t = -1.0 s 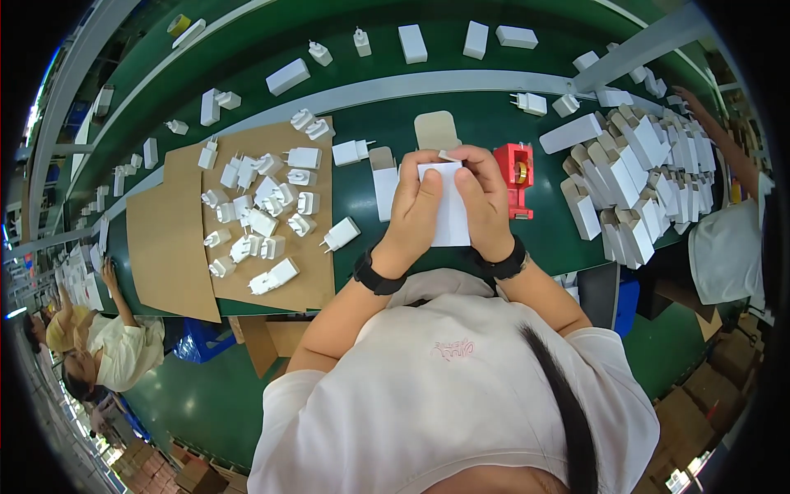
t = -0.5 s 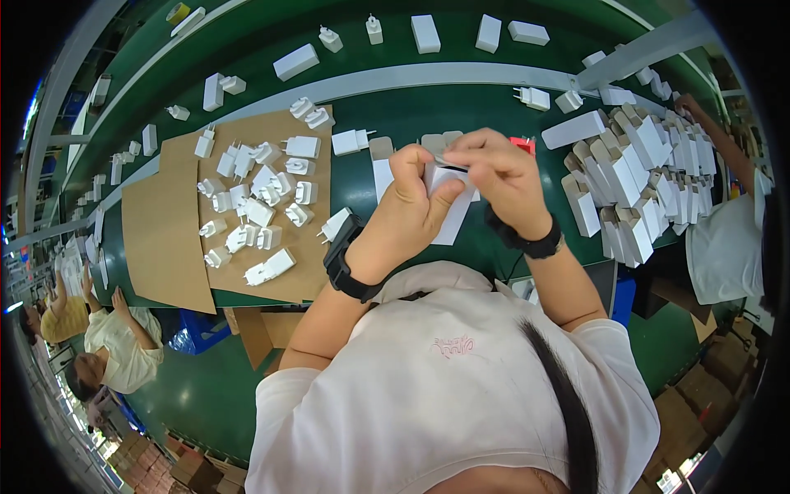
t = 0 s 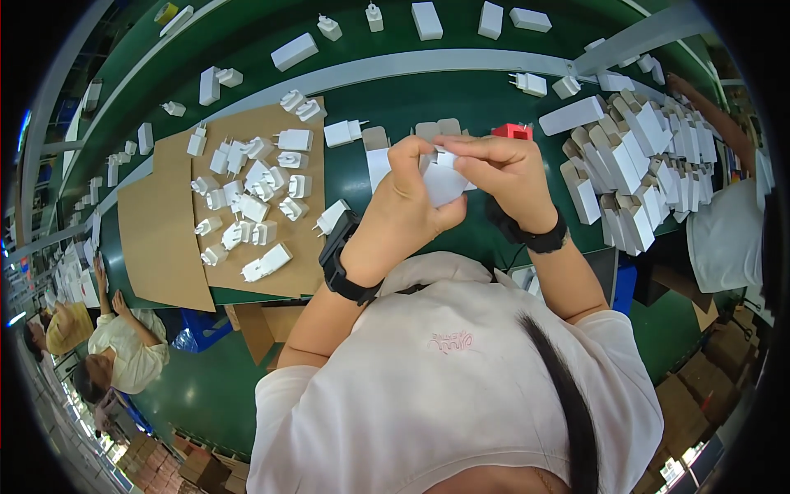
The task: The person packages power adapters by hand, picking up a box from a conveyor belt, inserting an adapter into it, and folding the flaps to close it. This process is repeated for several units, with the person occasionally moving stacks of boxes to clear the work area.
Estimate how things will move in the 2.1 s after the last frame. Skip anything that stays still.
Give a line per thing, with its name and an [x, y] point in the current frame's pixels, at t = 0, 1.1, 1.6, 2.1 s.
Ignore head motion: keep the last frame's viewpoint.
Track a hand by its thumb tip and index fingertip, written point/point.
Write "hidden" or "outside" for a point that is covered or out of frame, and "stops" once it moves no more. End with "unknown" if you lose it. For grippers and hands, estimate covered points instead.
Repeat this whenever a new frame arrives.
small white cardboard box: [444, 177] [500, 12] stops
small white cardboard box: [427, 132] [436, 155] [447, 132] [436, 160]
left hand: [458, 198]/[426, 147] [451, 184]/[420, 139] [458, 159]/[427, 109] [460, 179]/[419, 133]
right hand: [462, 161]/[445, 142] [510, 10]/outside [458, 146]/[466, 107] [451, 157]/[445, 131]

